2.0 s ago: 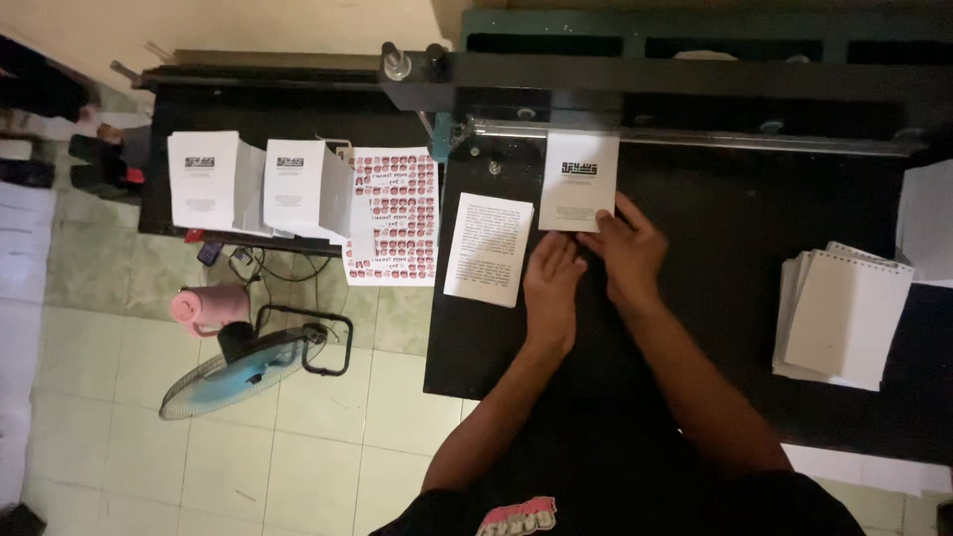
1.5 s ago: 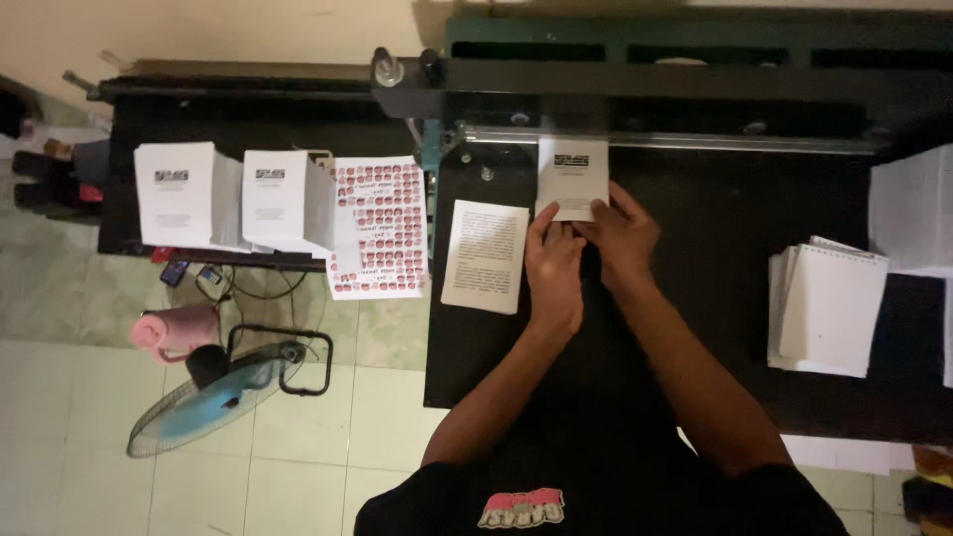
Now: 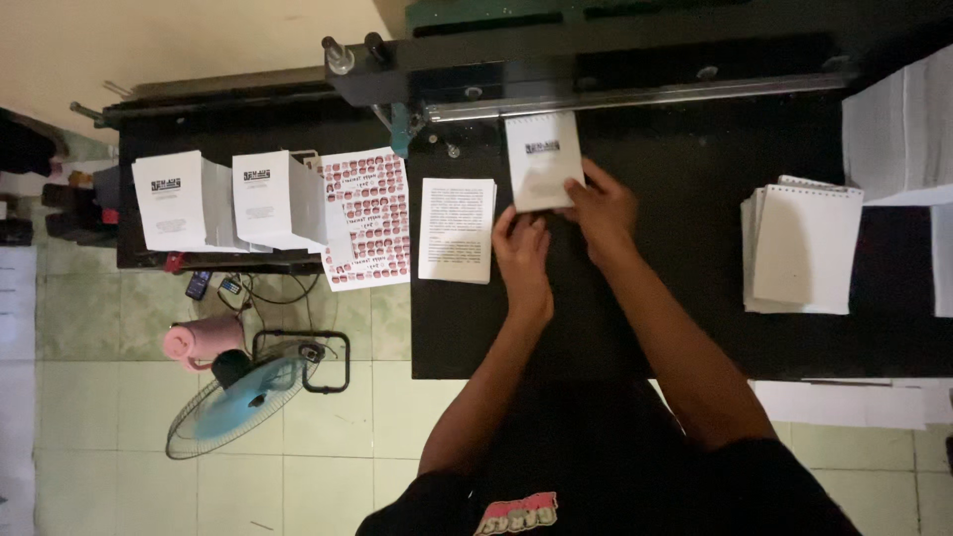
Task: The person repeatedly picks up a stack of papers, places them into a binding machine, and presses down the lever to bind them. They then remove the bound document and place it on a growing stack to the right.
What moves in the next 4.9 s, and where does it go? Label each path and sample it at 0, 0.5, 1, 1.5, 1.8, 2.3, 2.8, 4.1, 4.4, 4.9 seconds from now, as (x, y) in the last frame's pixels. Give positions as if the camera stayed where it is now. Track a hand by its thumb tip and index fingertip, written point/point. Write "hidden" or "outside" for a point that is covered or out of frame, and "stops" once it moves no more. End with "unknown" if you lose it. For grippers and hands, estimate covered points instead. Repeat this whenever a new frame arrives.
paper bundle with logo cover: (545, 159) (659, 238) (818, 245) (805, 244) stops
bundle of printed pages: (457, 229) (457, 229) (457, 229) (457, 229) (457, 229) (449, 231) (509, 250) (599, 266) (572, 211) (540, 161)
left hand: (541, 223)/(514, 205) (656, 264)/(641, 244) (663, 289)/(654, 264) (560, 314)/(556, 307) (526, 313)/(519, 306) (528, 320)/(528, 308) (463, 256)/(477, 235) (574, 264)/(573, 259) (565, 240)/(544, 221) (542, 213)/(513, 206)
right hand: (569, 179)/(583, 159) (689, 258)/(698, 240) (736, 275)/(801, 231) (475, 289)/(470, 266) (453, 285)/(443, 262) (434, 281)/(430, 266) (550, 269)/(529, 255) (587, 260)/(594, 257) (602, 244)/(619, 219) (564, 189)/(576, 166)

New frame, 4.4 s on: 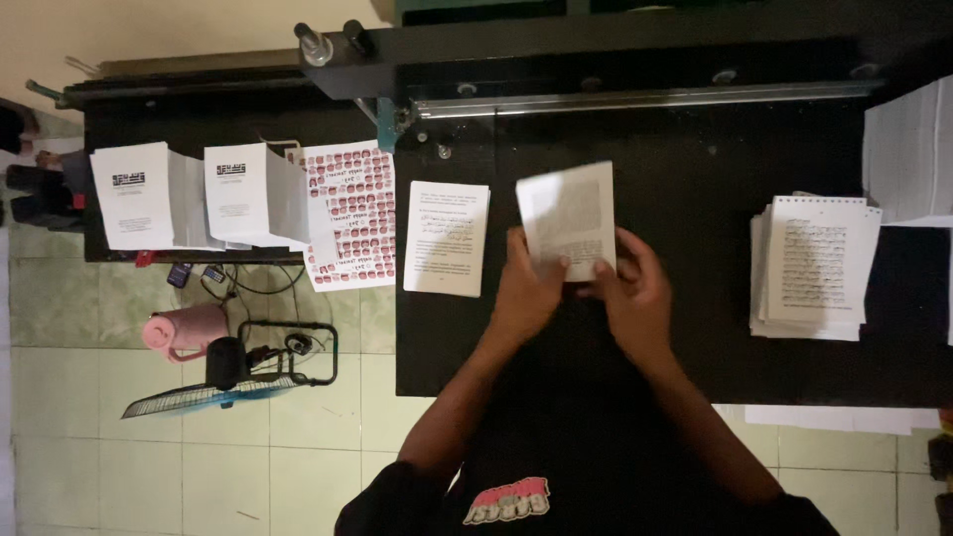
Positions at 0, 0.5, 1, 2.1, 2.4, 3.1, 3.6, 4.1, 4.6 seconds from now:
bundle of printed pages: (569, 223) (538, 169) (532, 152) (530, 150) (531, 148) (654, 273) (834, 264) (818, 257) (818, 257)
left hand: (561, 258)/(539, 235) (537, 228)/(505, 215) (544, 218)/(518, 196) (534, 206)/(515, 164) (536, 212)/(511, 181) (640, 302)/(622, 272) (643, 334)/(634, 295) (593, 354)/(593, 326) (574, 352)/(578, 349)
right hand: (601, 263)/(620, 234) (562, 200)/(575, 174) (555, 176)/(571, 149) (553, 172)/(567, 142) (556, 173)/(569, 145) (678, 307)/(696, 282) (749, 296)/(801, 259) (466, 303)/(463, 272) (431, 297)/(430, 285)

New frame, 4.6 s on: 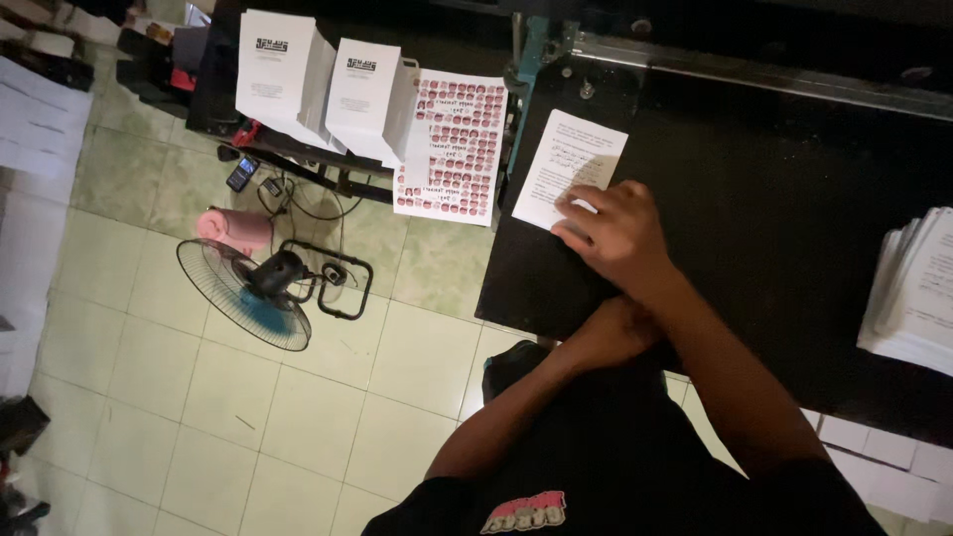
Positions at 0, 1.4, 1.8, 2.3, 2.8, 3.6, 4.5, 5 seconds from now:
bundle of printed pages: (569, 174) (692, 263) (684, 278) (681, 266) (689, 267) (713, 159) (699, 93) (703, 94)
left hand: (667, 321)/(666, 322) (692, 266)/(681, 241) (687, 272)/(675, 253) (681, 264)/(663, 247) (676, 257)/(669, 249) (707, 186)/(668, 156) (700, 140)/(677, 123) (663, 116)/(669, 104)
right hand: (556, 223)/(559, 211) (692, 270)/(706, 257) (686, 274)/(699, 262) (678, 268)/(693, 258) (684, 261)/(693, 255) (735, 190)/(759, 169) (711, 120)/(734, 102) (711, 118)/(733, 99)

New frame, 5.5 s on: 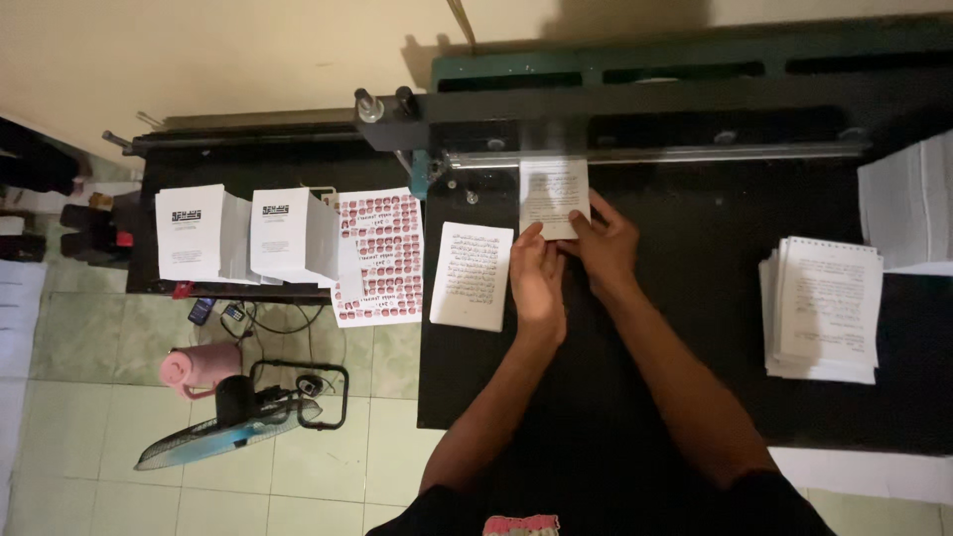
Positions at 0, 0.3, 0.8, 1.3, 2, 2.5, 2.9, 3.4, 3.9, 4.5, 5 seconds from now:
bundle of printed pages: (554, 197) (591, 230) (705, 298) (827, 297) stops
bundle of printed pages: (471, 275) (471, 275) (471, 275) (471, 275) (471, 275) (471, 275) (471, 275) (471, 273) (491, 321) (592, 346) (591, 351)
left hand: (538, 236)/(536, 221) (564, 276)/(533, 256) (665, 324)/(644, 290) (635, 338)/(638, 310) (530, 401)/(534, 378) (527, 388)/(536, 365) (530, 384)/(537, 362) (518, 377)/(526, 357) (473, 311)/(462, 289) (581, 358)/(570, 346) (570, 353)/(560, 346)
right hand: (575, 211)/(588, 190) (619, 260)/(636, 230) (732, 333)/(749, 325) (706, 324)/(786, 290) (469, 327)/(459, 302) (464, 333)/(457, 307) (457, 329)/(449, 304) (476, 306)/(465, 296) (531, 373)/(517, 353) (590, 356)/(595, 345) (584, 353)/(590, 343)

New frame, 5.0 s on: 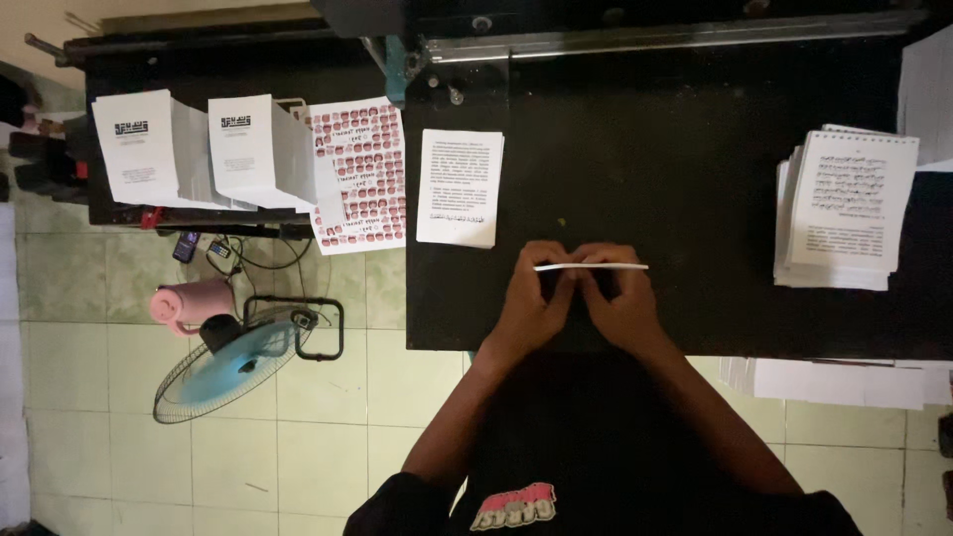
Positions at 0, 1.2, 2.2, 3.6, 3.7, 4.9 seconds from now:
bundle of printed pages: (591, 266) (565, 118) (552, 92) (859, 201) (852, 194) (852, 194)
bundle of printed pages: (459, 188) (459, 188) (459, 188) (459, 188) (459, 188) (456, 165)
left hand: (569, 267)/(559, 259) (560, 178)/(539, 168) (564, 151)/(545, 120) (638, 261)/(635, 236) (632, 260)/(628, 239) (449, 249)/(474, 232)
right hand: (583, 268)/(591, 257) (592, 141)/(611, 119) (576, 112)/(593, 89) (755, 227)/(837, 200) (745, 215)/(817, 194) (513, 198)/(496, 182)

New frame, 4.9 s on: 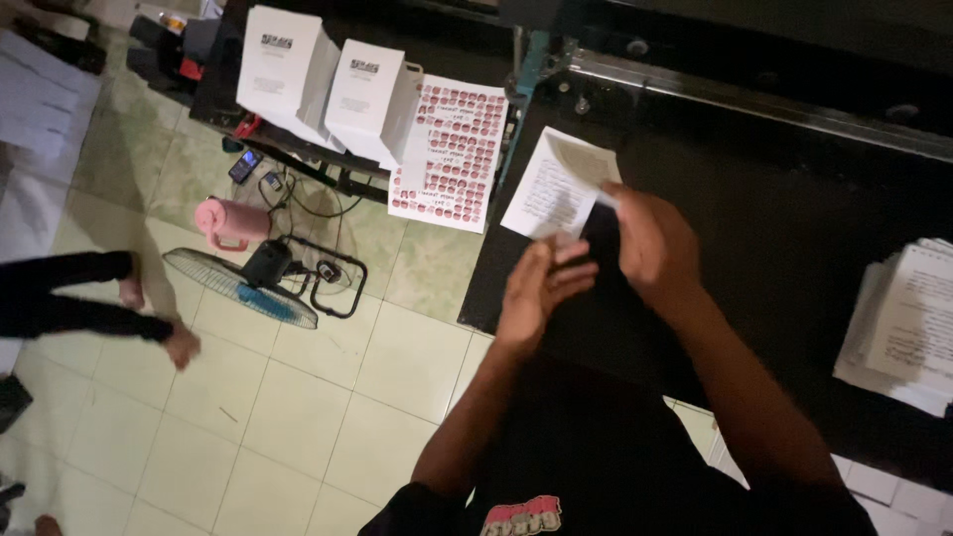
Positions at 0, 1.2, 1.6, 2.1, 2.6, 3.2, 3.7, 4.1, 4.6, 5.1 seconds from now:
bundle of printed pages: (575, 173) (674, 296) (680, 297) (679, 294) (678, 288) (684, 239) (680, 158) (676, 128) (681, 122) (685, 113)
left hand: (542, 246)/(564, 239) (651, 290)/(655, 286) (660, 290)/(663, 294) (648, 294)/(656, 286) (644, 296)/(651, 282) (665, 278)/(648, 255) (676, 197)/(640, 178) (681, 179)/(649, 161) (681, 149)/(662, 130) (675, 141)/(658, 126)
right hand: (616, 219)/(606, 200) (662, 298)/(679, 297) (667, 301)/(696, 282) (658, 309)/(681, 274) (663, 309)/(678, 273) (702, 288)/(739, 269) (701, 188)/(721, 176) (694, 154)/(713, 145) (696, 147)/(713, 138) (739, 112)/(733, 114)

